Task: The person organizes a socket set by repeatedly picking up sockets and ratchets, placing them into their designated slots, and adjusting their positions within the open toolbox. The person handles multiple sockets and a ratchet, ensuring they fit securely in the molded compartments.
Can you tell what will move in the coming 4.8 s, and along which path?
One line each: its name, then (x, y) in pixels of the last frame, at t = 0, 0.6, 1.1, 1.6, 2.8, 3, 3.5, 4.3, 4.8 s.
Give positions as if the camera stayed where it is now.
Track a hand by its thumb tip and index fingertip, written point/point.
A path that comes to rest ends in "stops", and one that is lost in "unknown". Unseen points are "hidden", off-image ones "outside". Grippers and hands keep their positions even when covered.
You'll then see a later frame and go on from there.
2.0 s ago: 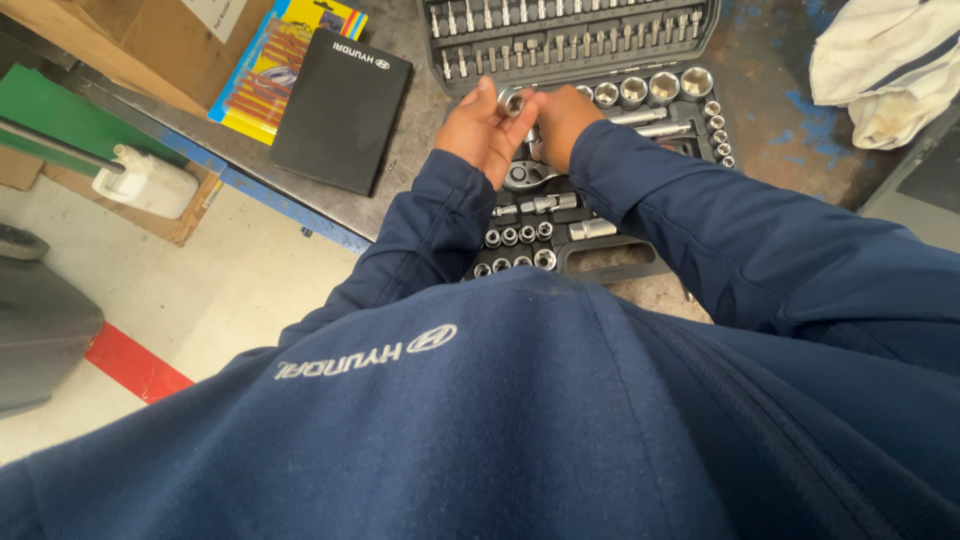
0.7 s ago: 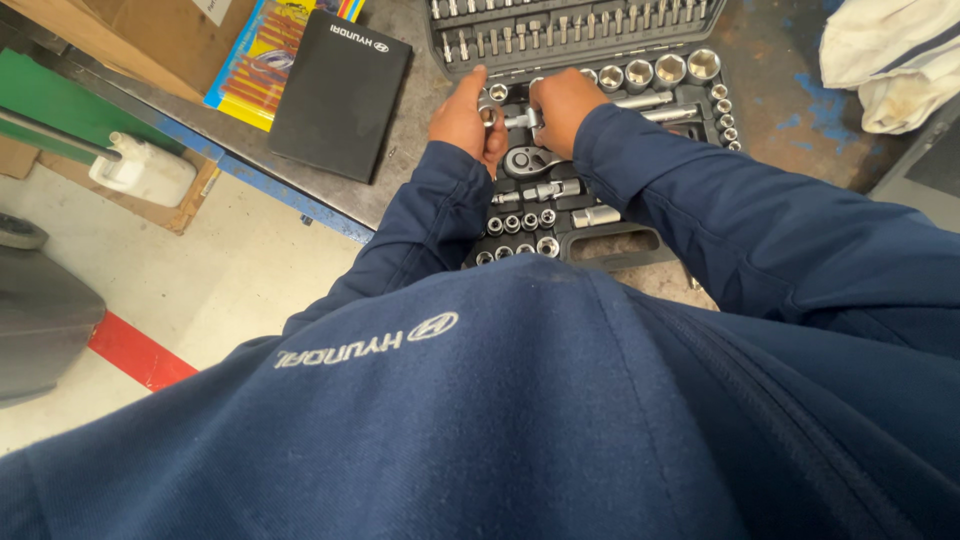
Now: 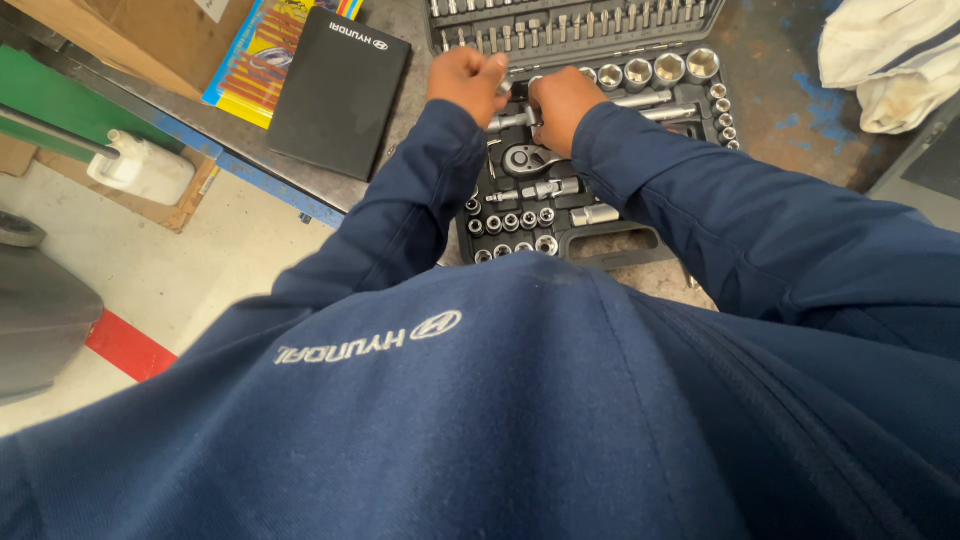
chrome socket: hidden hidden (478, 98) (478, 95) (489, 70) (494, 69) (491, 69) (481, 81) (482, 91)
left hand: (505, 53)/(497, 77) (511, 96)/(514, 90) (476, 118)/(473, 94) (472, 112)/(483, 91) (460, 55)/(480, 71) (464, 50)/(490, 72) (498, 74)/(496, 77) (479, 101)/(479, 82) (448, 93)/(442, 75)

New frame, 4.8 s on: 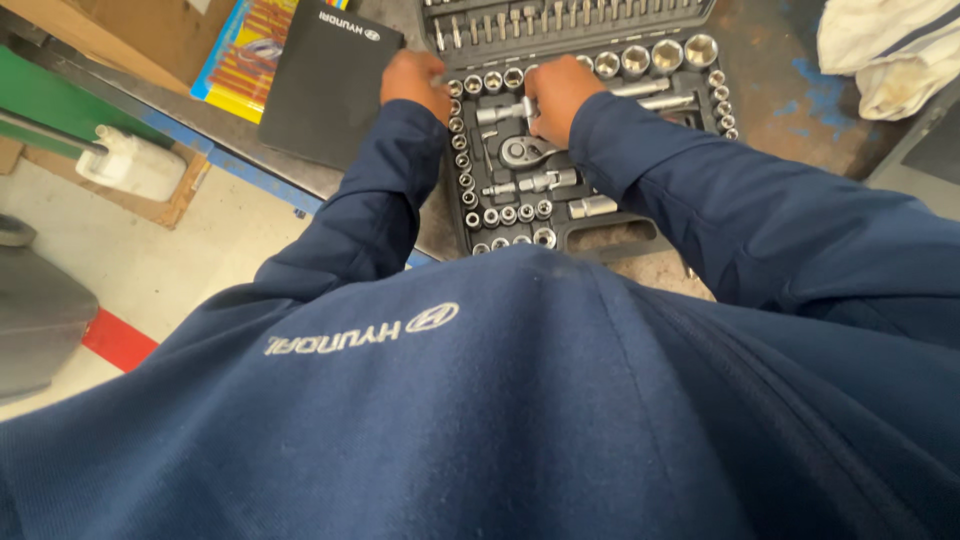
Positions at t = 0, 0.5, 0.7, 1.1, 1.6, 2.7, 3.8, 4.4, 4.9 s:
left hand: (444, 89)/(437, 70) (461, 97)/(454, 87) (463, 94)/(456, 86) (462, 94)/(456, 87) (463, 101)/(455, 93) (462, 120)/(459, 109) (459, 125)/(453, 106) (462, 139)/(468, 131) (472, 132)/(462, 129)
right hand: (536, 131)/(532, 101) (537, 128)/(534, 94) (537, 128)/(535, 96) (539, 133)/(536, 101) (538, 136)/(536, 102) (542, 128)/(538, 98) (547, 135)/(542, 118) (544, 137)/(542, 110) (543, 136)/(537, 107)

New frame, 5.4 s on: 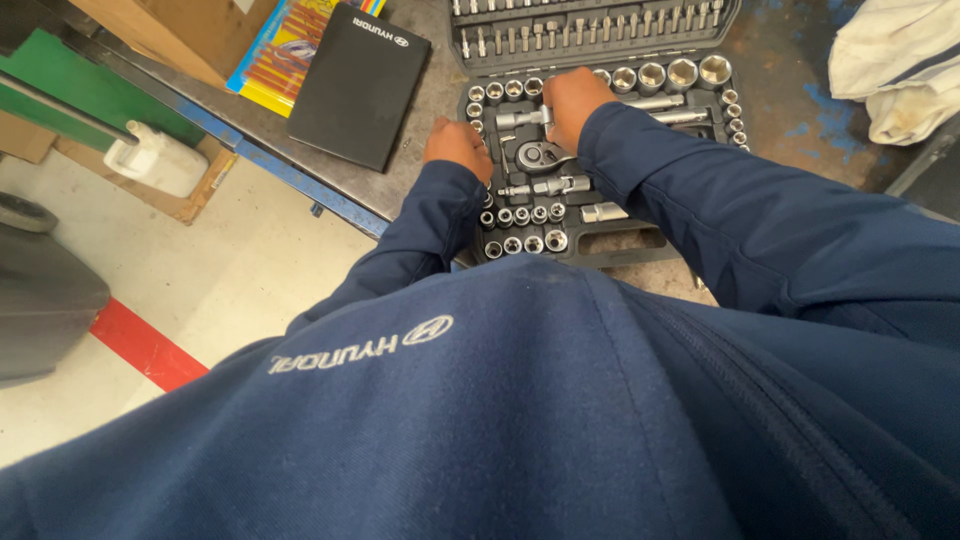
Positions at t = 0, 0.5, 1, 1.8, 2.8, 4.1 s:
left hand: (476, 146)/(476, 145) (483, 144)/(475, 141) (468, 163)/(478, 157) (495, 163)/(479, 147) (485, 176)/(480, 171) (489, 194)/(487, 187)

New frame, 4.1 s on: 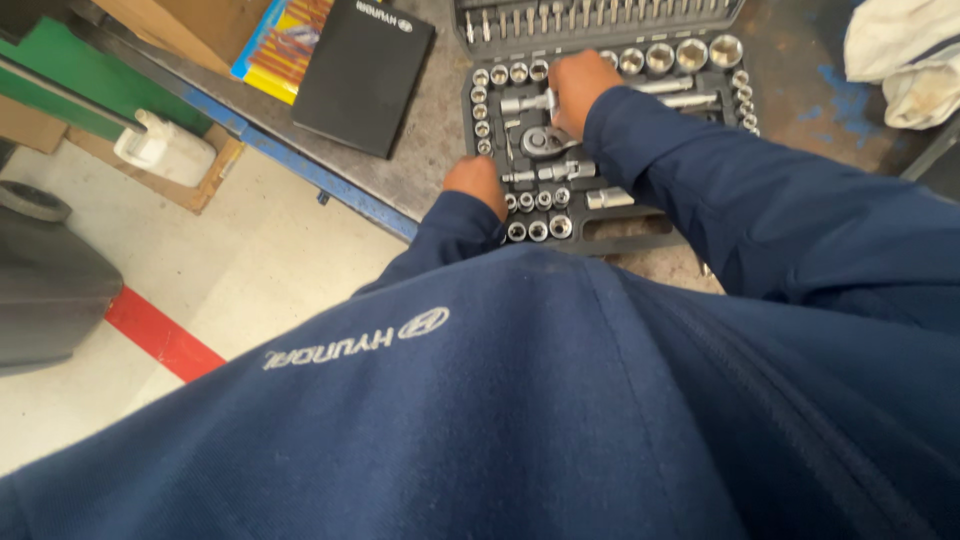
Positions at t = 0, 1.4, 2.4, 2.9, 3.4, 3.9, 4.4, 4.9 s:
left hand: (491, 187)/(490, 180) (537, 162)/(533, 128) (472, 135)/(482, 117) (505, 155)/(500, 126) (503, 148)/(502, 126) stops
right hand: (559, 118)/(556, 90) (559, 118)/(556, 94) (545, 144)/(549, 97) stops

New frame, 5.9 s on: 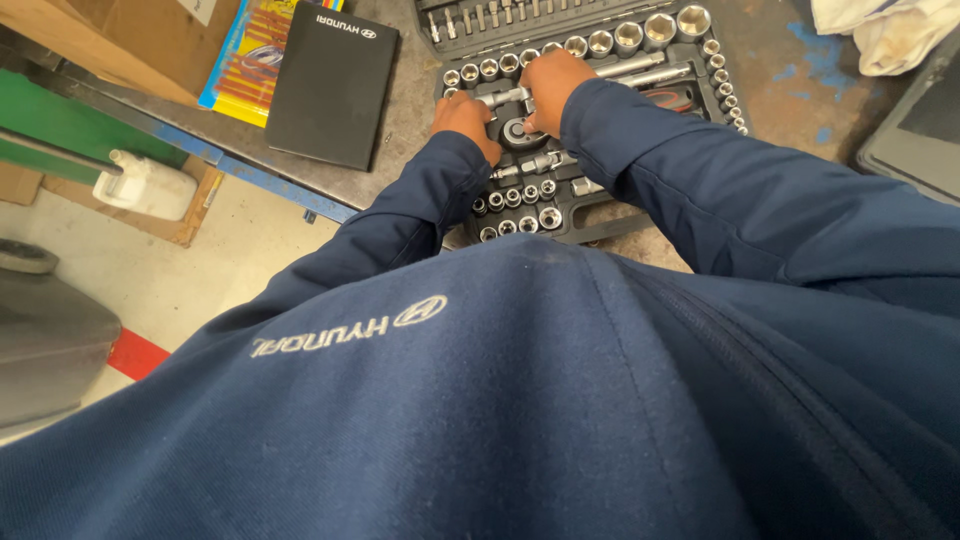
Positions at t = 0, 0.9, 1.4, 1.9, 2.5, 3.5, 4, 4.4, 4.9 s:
left hand: (491, 144)/(486, 120) (497, 144)/(489, 117) (495, 144)/(491, 119) (495, 146)/(489, 119) (497, 152)/(491, 126) (463, 95)/(471, 83) (504, 121)/(507, 94) (507, 133)/(510, 96) (506, 127)/(503, 99)

